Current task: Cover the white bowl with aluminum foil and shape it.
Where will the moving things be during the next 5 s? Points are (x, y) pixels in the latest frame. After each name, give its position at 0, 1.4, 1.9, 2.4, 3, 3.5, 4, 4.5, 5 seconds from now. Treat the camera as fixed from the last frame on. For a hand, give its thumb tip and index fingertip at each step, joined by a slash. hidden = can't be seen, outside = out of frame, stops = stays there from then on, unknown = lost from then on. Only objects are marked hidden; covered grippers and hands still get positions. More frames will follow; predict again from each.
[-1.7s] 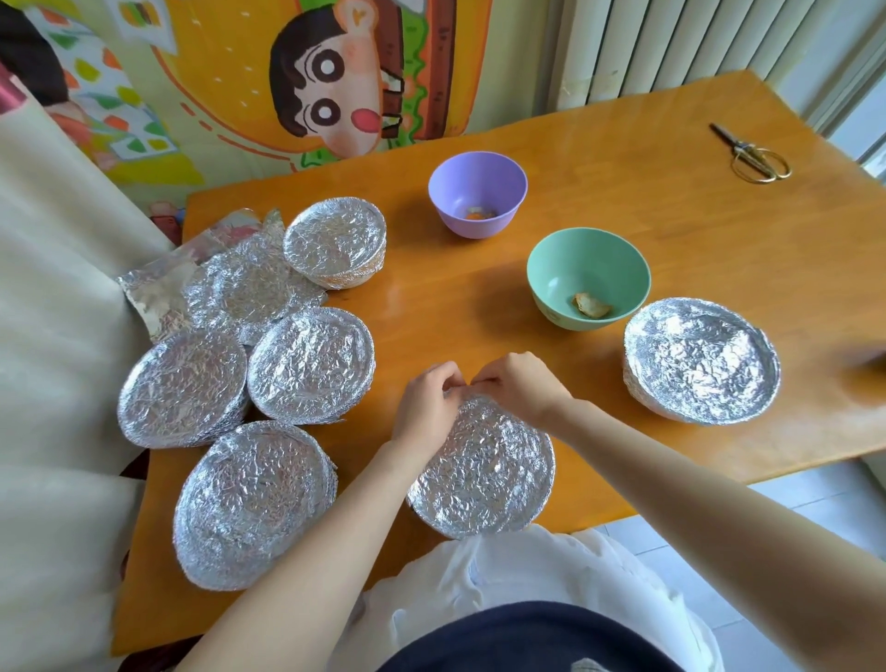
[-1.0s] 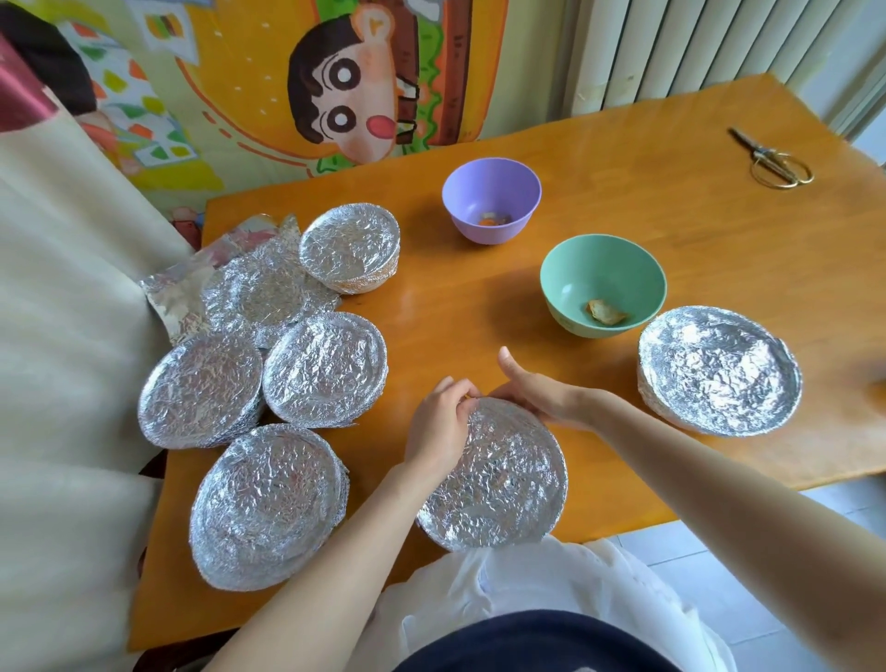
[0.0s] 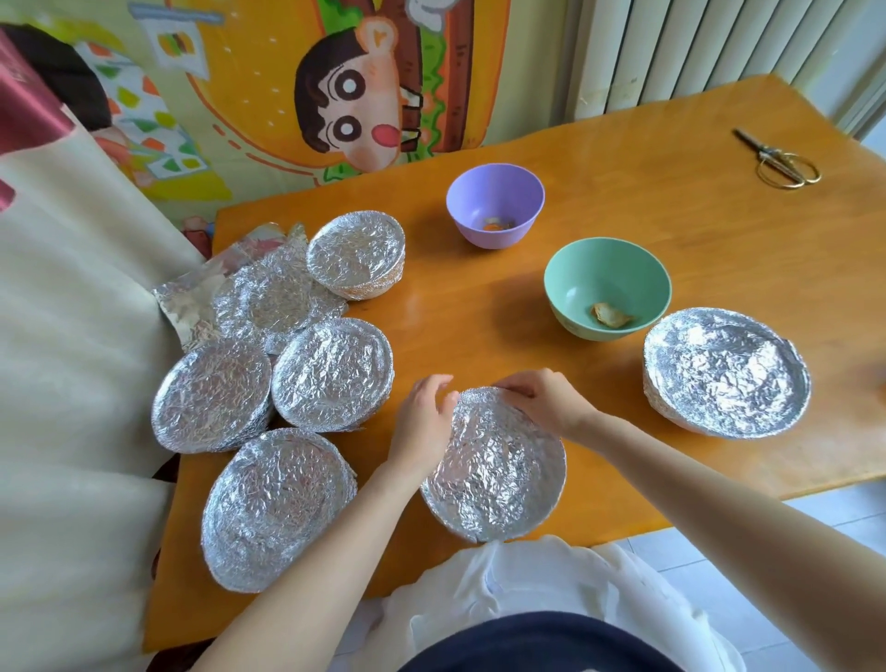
foil-covered white bowl: (493, 464) (499, 478) (506, 478) (499, 478) (497, 467) (492, 478) (492, 480) (489, 480) (477, 475)
left hand: (453, 390)/(453, 378) (459, 406)/(465, 403) (467, 404)/(475, 402) (458, 403)/(465, 402) (440, 400)/(451, 391) (457, 399)/(469, 397) (449, 411)/(463, 399) (444, 418)/(456, 399) (429, 406)/(440, 407)
right hand: (503, 394)/(492, 391) (465, 380)/(500, 409) (476, 353)/(479, 414) (500, 397)/(497, 406) (504, 385)/(486, 381) (499, 400)/(481, 400) (493, 391)/(477, 395) (485, 367)/(473, 415) (502, 400)/(496, 410)

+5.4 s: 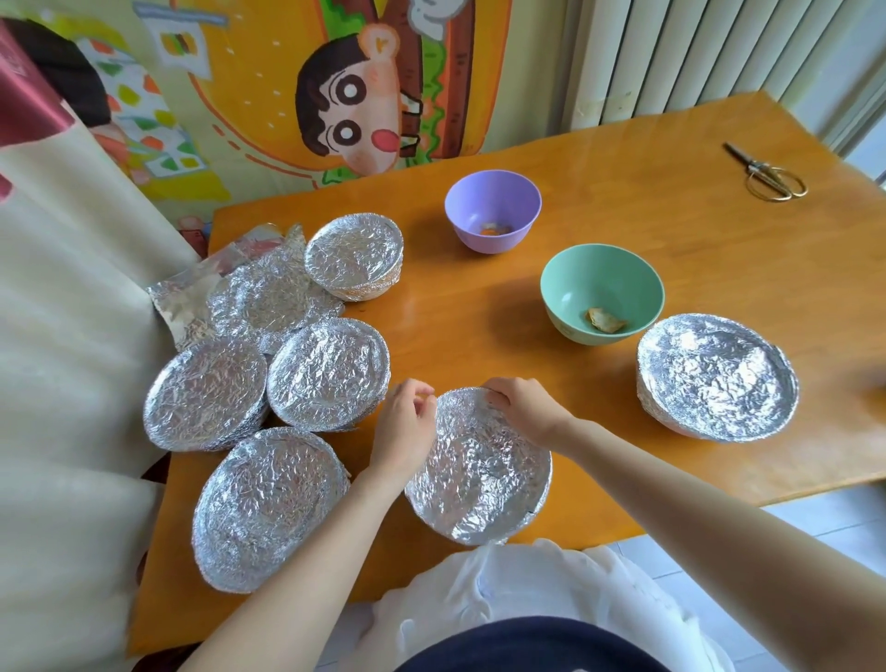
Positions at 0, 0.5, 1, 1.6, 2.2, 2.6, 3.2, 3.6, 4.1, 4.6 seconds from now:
foil-covered white bowl: (478, 466) (473, 481) (465, 473) (473, 458) (475, 473) (483, 468) (475, 477) (477, 483) (463, 475) (451, 481)
left hand: (428, 394)/(434, 391) (447, 403)/(453, 401) (426, 401)/(438, 395) (407, 405)/(415, 401) (436, 404)/(437, 427) (443, 400)/(460, 384) (429, 411)/(447, 389) (434, 421)/(449, 395) (432, 397)/(441, 375) (415, 404)/(435, 393)
right hand: (495, 388)/(483, 391) (476, 398)/(470, 410) (489, 391)/(471, 390) (493, 376)/(483, 377) (486, 394)/(467, 393) (505, 393)/(490, 393) (482, 396)/(471, 404) (460, 385)/(466, 411) (480, 391)/(467, 399) (476, 377)/(478, 405)

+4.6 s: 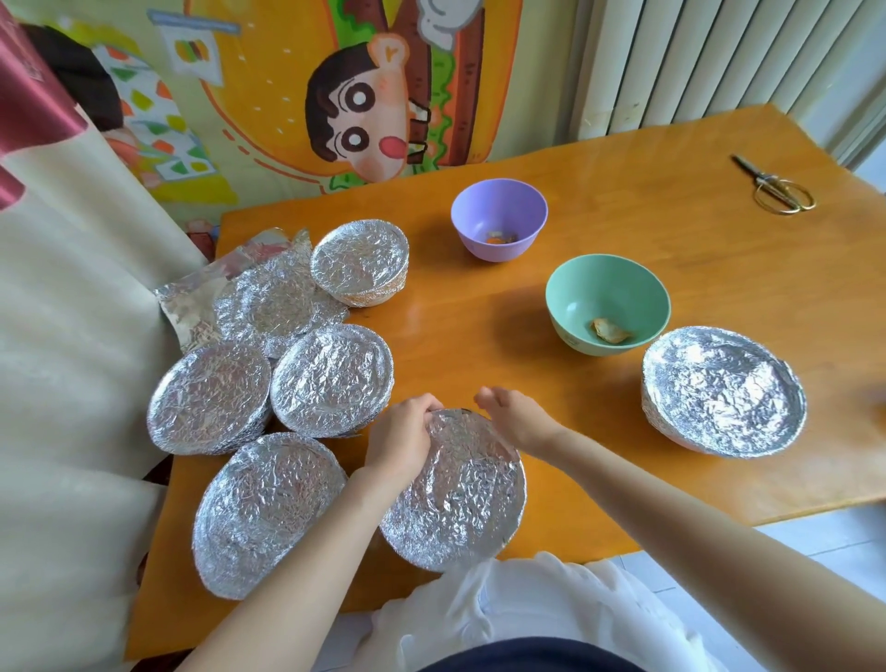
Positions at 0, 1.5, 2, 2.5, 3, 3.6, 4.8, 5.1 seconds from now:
foil-covered white bowl: (453, 490) (482, 489) (481, 491) (485, 490) (480, 498) (469, 498) (463, 426) (471, 383)
left hand: (418, 412)/(438, 402) (459, 402)/(466, 402) (472, 411)/(465, 412) (475, 409)/(470, 414) (463, 415)/(458, 424) (434, 421)/(435, 430) (395, 383)/(402, 390) (410, 342)/(415, 339)
right hand: (480, 387)/(482, 414) (472, 405)/(498, 423) (478, 382)/(481, 417) (486, 363)/(471, 424) (514, 378)/(465, 440) (525, 396)/(467, 448) (518, 384)/(505, 393) (528, 349)/(515, 352)

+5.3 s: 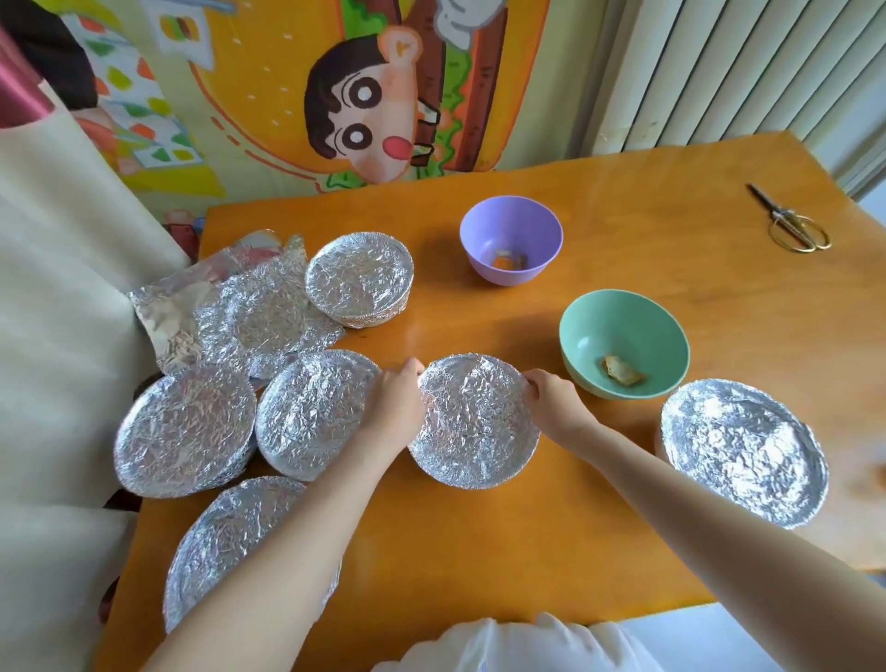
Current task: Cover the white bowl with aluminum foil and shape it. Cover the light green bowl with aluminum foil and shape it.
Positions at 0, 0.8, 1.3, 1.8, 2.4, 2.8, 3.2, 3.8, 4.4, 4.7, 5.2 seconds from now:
foil-covered white bowl: (472, 420) (462, 437) stops
light green bowl: (623, 345) (623, 345) (623, 345) (623, 345) (623, 345) (623, 345) (623, 345) (623, 345) (623, 345) (628, 342) (608, 320)
crinkled aluminum foil sheet: (266, 316) (266, 316) (266, 316) (260, 310) (254, 307) (261, 313) (269, 315) (191, 241) (345, 209) (418, 196) (461, 228)
left hand: (405, 385)/(417, 362) (346, 374)/(355, 351) (192, 376)/(201, 358) (178, 369)/(191, 374) (164, 375)/(178, 382) (160, 380)/(176, 386) (160, 380)/(176, 386) (212, 305)/(195, 278) (335, 245)/(331, 271) (407, 236)/(395, 259) (448, 261)/(439, 301)
right hand: (531, 381)/(520, 379) (439, 343)/(424, 321) (285, 325)/(269, 322) (266, 373)/(267, 326) (247, 373)/(248, 330) (259, 366)/(267, 335) (280, 353)/(277, 342) (195, 266)/(205, 274) (390, 235)/(387, 233) (548, 340)/(566, 319) (592, 346)/(575, 338)

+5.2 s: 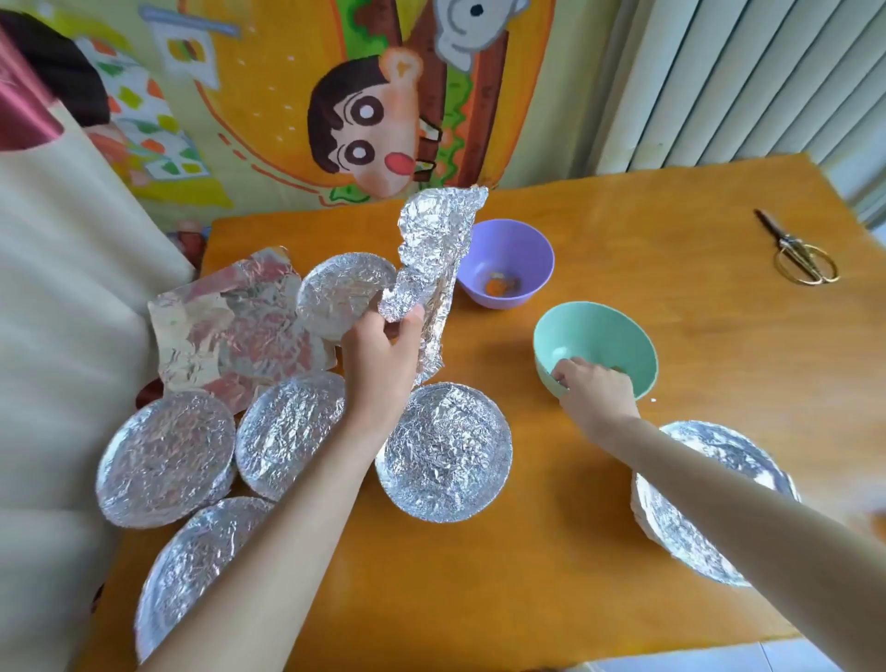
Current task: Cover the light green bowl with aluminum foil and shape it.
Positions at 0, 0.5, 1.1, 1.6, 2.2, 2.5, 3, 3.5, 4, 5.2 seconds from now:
light green bowl: (595, 352) (480, 384) outside (387, 571) outside stops
crinkled aluminum foil sheet: (433, 270) (300, 285) (190, 416) (225, 436) (381, 457) (431, 518) (430, 507) (444, 519) (454, 537) (448, 509)
left hand: (418, 304)/(405, 345) (283, 329)/(276, 383) (159, 487)/(175, 505) (212, 483)/(209, 549) (313, 489)/(300, 457) (361, 512)/(336, 507) (348, 507)/(333, 512) (367, 502)/(332, 496) (364, 510)/(338, 503) (392, 474)/(372, 465)
right hand: (573, 381)/(557, 372) (507, 467)/(485, 466) outside (449, 612)/(412, 613) (531, 477)/(500, 476) (509, 496)/(521, 516) (501, 493)/(511, 504) (506, 472)/(515, 478) (522, 480)/(536, 512) (500, 442)/(553, 404)

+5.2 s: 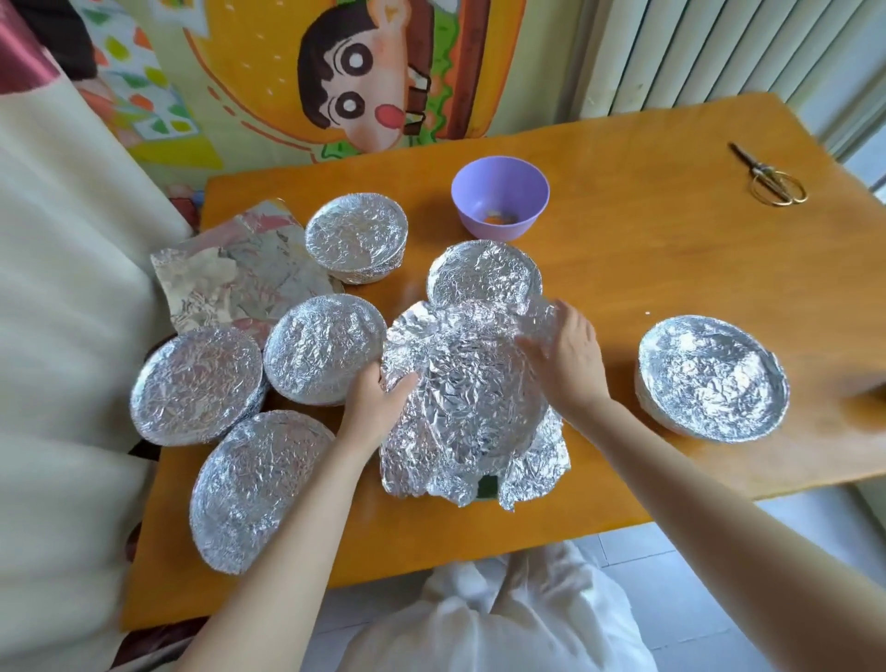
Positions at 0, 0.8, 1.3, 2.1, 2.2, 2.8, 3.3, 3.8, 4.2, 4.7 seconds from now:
crinkled aluminum foil sheet: (471, 399) (472, 429) (470, 435) (470, 433) (470, 435) (473, 436) (473, 437) (471, 443) (470, 447) (468, 455)
left hand: (418, 369)/(396, 371) (394, 401)/(388, 422) (389, 406)/(405, 420) (397, 428)/(419, 431) (394, 430)/(415, 430) (472, 439)/(455, 396) (478, 408)/(481, 361) (428, 383)/(441, 356) (429, 381)/(442, 367) (409, 390)/(416, 368)
right hand: (515, 336)/(560, 303) (534, 385)/(533, 413) (527, 393)/(541, 415) (530, 391)/(546, 407) (530, 394)/(537, 415) (479, 432)/(476, 393) (485, 393)/(482, 347) (509, 378)/(508, 403) (514, 380)/(514, 410) (475, 373)/(466, 347)

